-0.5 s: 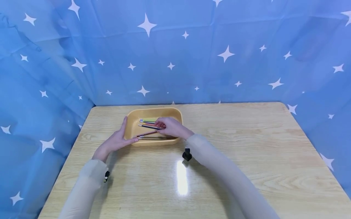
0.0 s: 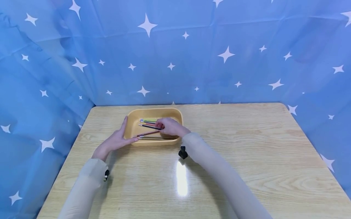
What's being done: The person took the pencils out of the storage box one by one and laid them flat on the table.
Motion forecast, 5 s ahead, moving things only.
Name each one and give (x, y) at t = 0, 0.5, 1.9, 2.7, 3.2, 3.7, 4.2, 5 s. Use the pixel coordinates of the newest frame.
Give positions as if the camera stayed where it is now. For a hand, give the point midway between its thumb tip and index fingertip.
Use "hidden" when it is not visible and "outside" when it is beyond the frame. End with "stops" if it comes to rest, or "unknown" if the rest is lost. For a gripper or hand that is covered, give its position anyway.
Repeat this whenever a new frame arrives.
red pencil with eraser: (154, 132) (154, 131) (158, 119) (187, 115) (208, 119) (225, 123) (236, 124) (235, 127)
right hand: (161, 130) (161, 130) (169, 122) (199, 119) (217, 123) (234, 126) (245, 128) (242, 130)

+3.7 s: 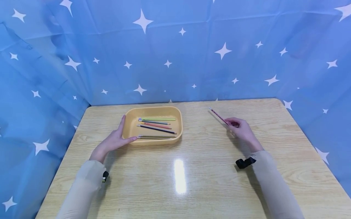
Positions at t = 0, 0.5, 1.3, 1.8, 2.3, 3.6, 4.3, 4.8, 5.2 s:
red pencil with eraser: (223, 120) (233, 121) (233, 124) stops
right hand: (231, 123) (242, 125) (240, 127) (235, 123) (216, 123) (166, 128) (157, 135) stops

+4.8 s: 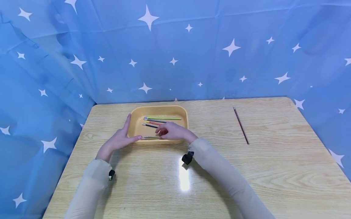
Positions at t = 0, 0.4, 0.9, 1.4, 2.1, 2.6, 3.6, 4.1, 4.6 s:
yellow pencil with eraser: (161, 137) (162, 137) (162, 137) (162, 133) (162, 125) (165, 116) (199, 108) (213, 111) (230, 114)
right hand: (162, 137) (161, 138) (163, 137) (162, 134) (163, 125) (168, 117) (204, 108) (217, 110) (233, 112)

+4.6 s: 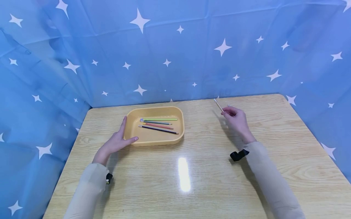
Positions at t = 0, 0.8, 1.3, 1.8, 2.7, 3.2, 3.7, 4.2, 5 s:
yellow pencil with eraser: (224, 113) (241, 121) stops
right hand: (227, 111) (245, 116) (244, 117) (244, 117) (220, 117) (206, 121) (190, 119) (174, 122) (157, 138)

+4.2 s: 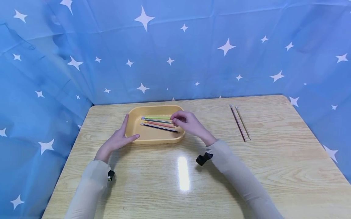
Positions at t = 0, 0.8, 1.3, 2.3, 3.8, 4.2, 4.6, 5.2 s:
yellow pencil with eraser: hidden hidden hidden (160, 138) (161, 123) (170, 119) (187, 114) (206, 117)
right hand: (176, 120) (159, 136) (159, 138) (160, 138) (162, 121) (172, 116) (188, 112) (208, 114)

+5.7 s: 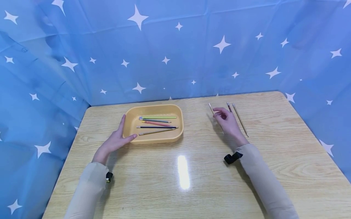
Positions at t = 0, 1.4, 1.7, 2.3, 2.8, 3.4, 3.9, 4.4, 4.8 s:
yellow pencil with eraser: (216, 117) (246, 119) stops
right hand: (218, 112) (248, 113) (246, 113) (248, 112) (242, 110) (213, 118) (192, 121) (169, 129) (161, 133)

